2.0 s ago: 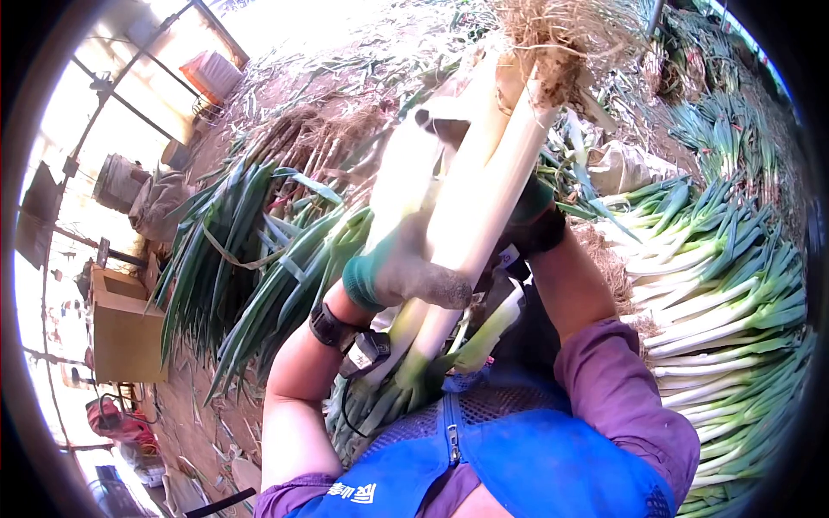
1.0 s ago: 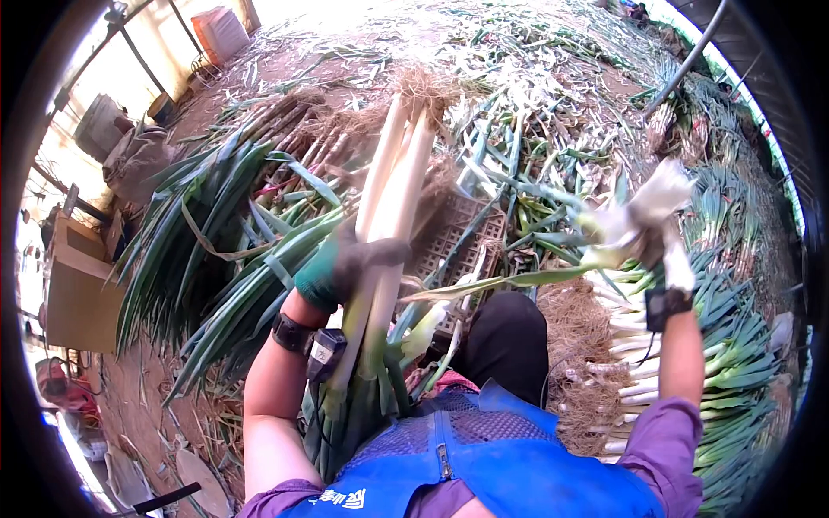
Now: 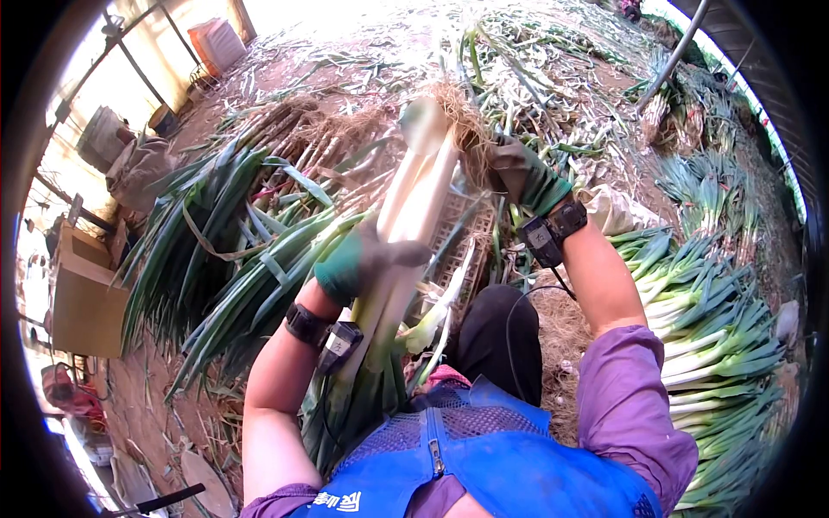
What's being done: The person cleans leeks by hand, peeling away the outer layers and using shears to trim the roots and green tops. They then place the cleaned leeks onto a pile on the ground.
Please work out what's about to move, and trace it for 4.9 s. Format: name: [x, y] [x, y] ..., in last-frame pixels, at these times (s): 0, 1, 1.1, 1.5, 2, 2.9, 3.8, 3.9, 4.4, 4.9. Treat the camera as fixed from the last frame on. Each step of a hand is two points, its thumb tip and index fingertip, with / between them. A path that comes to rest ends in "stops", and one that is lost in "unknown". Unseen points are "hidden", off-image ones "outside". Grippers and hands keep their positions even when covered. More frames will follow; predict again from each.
bunch of peeled leeks: [381, 300] [398, 302] [405, 303] [423, 297] [429, 300] [414, 313] [396, 312] [398, 304] [162, 185] [207, 34]
left hand: [425, 252]/[418, 222] [438, 265]/[439, 236] [441, 259]/[444, 239] [448, 276]/[456, 250] [457, 270]/[475, 260] [445, 286]/[462, 272] [415, 288]/[442, 266] [418, 272]/[440, 252] unknown
right hand: [484, 138]/[472, 136] [498, 142]/[507, 122] [484, 158]/[489, 142] [555, 104]/[561, 106] [535, 117]/[543, 95] [554, 115]/[551, 115] [599, 109]/[596, 100] [564, 102]/[560, 88] [507, 163]/[504, 131] [323, 104]/outside

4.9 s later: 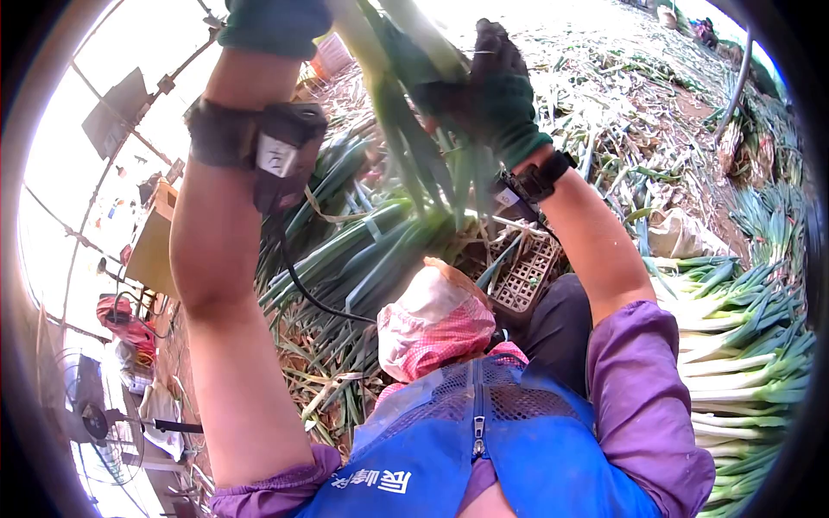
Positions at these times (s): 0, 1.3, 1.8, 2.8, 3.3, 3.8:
bunch of peeled leeks: [386, 32] [434, 77] [461, 76] [316, 36] [520, 292] [756, 274]
left hand: outside [414, 2]/[402, 17] outside/[426, 8] outside [544, 294]/[566, 268] [669, 173]/[698, 124]
right hand: [428, 78]/[478, 19] [514, 170]/[515, 166] [413, 216]/[406, 203] [531, 128]/[504, 75] [564, 255]/[565, 248] unknown

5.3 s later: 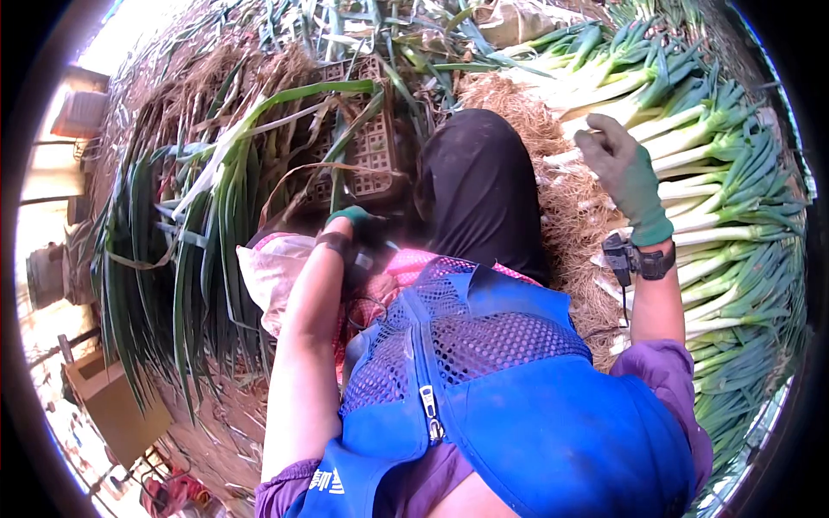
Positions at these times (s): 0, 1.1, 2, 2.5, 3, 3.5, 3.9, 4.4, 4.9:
long loose leek leaf: [240, 129] [240, 129] [210, 169] [310, 190] [262, 128] hidden hidden hidden hidden
air blow gun with hose: hidden [411, 151] [183, 153] [182, 164] [232, 143] [234, 141] [237, 138] [232, 141] [231, 142]
green leaf scrap: hidden hidden hidden hidden hidden hidden [303, 161] [325, 166] [324, 178]
left hand: [385, 224]/[373, 226] [381, 190]/[385, 176] [190, 154]/[212, 146] [197, 160]/[216, 157] [252, 147]/[264, 150] [255, 148]/[266, 149] [262, 148]/[272, 152] [256, 148]/[266, 151] [254, 144]/[263, 146]
right hand: [580, 141]/[588, 125] [397, 144]/[394, 155] [264, 134]/[250, 96] [347, 187]/[318, 170] [293, 92]/[274, 96] [353, 151]/[343, 143] [288, 117]/[288, 114] [341, 160]/[335, 153] [331, 155]/[321, 149]

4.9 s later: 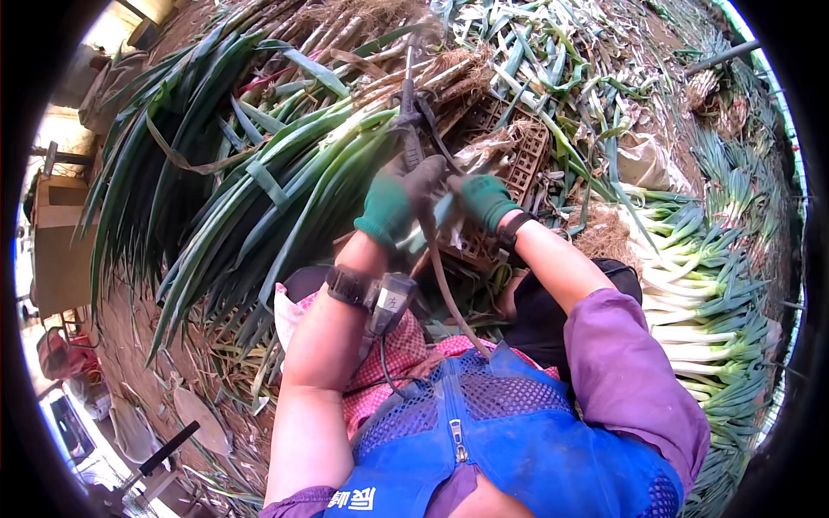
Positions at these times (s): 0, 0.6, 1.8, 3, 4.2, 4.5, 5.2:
air blow gun with hose: [409, 126] [397, 123] [479, 242] [525, 300] [517, 227] [513, 237] [513, 225]
green leaf scrap: [438, 211] [526, 118] hidden hidden hidden hidden hidden
single leek: hidden hidden [346, 147] [469, 238] [490, 283] [491, 263] [491, 263]
left hand: [441, 156]/[439, 160] [426, 157]/[437, 161] [353, 152]/[345, 141] [476, 250]/[463, 227] [486, 301]/[467, 284] [367, 153]/[348, 123] [361, 164]/[344, 145]
right hand: [460, 196]/[453, 181] [542, 89]/[533, 67] [478, 275]/[502, 231] [525, 345]/[532, 299] [510, 249]/[518, 232] [508, 272]/[519, 242] [506, 260]/[526, 227]

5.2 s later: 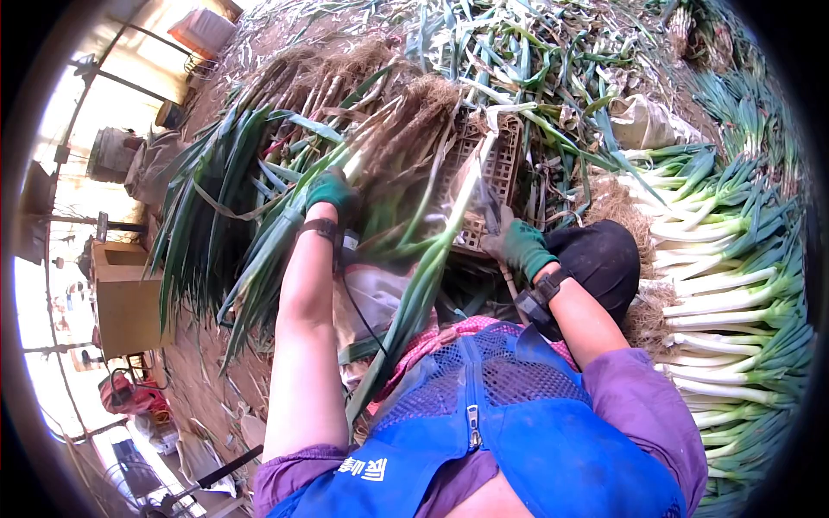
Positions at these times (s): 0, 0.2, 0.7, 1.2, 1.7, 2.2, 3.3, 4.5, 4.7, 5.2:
air blow gun with hose: [490, 210] [491, 211] [488, 207] [488, 205] [506, 261] [505, 256] [488, 281] [487, 199] stops
single leek: [326, 175] [331, 185] [338, 185] [401, 188] [420, 220] [438, 227] [434, 230] [453, 260] stops
left hand: [353, 189]/[340, 179] [361, 190]/[347, 182] [367, 207]/[352, 185] [426, 199]/[397, 180] [441, 232]/[425, 222] [448, 231]/[443, 233] [447, 234]/[429, 233] [457, 277]/[453, 274] [455, 276]/[458, 280] [450, 271]/[456, 276]
right hand: [487, 240]/[507, 210] [487, 240]/[506, 211] [488, 241]/[507, 213] [482, 230]/[494, 214] [506, 304]/[509, 283] [499, 280]/[507, 256] [501, 331]/[513, 288] [490, 229]/[507, 217] [486, 226]/[505, 213] [484, 226]/[495, 216]

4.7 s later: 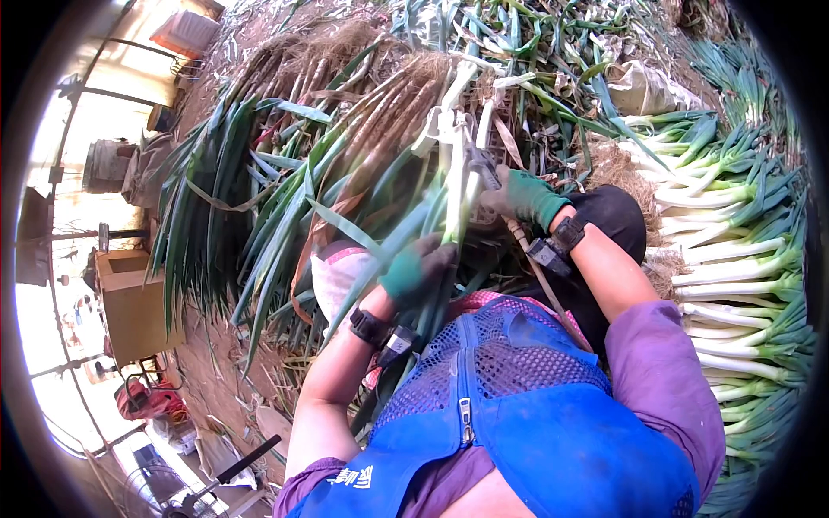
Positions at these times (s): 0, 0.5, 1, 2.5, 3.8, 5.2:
air blow gun with hose: [481, 166] [476, 164] [490, 148] [479, 163] [483, 180] [479, 238]
single leek: [448, 236] [446, 233] [432, 249] [447, 236] [428, 210] [428, 210]
single leek: hidden hidden hidden hidden [331, 140] [403, 183]
left hand: [452, 249]/[456, 253] [446, 245]/[453, 249] [423, 257]/[435, 263] [445, 261]/[448, 246] [347, 157]/[325, 155] [414, 177]/[410, 180]
right hand: [482, 196]/[502, 182] [479, 196]/[491, 185] [481, 182]/[502, 163] [478, 184]/[491, 184] [474, 204]/[485, 202] [489, 275]/[499, 258]

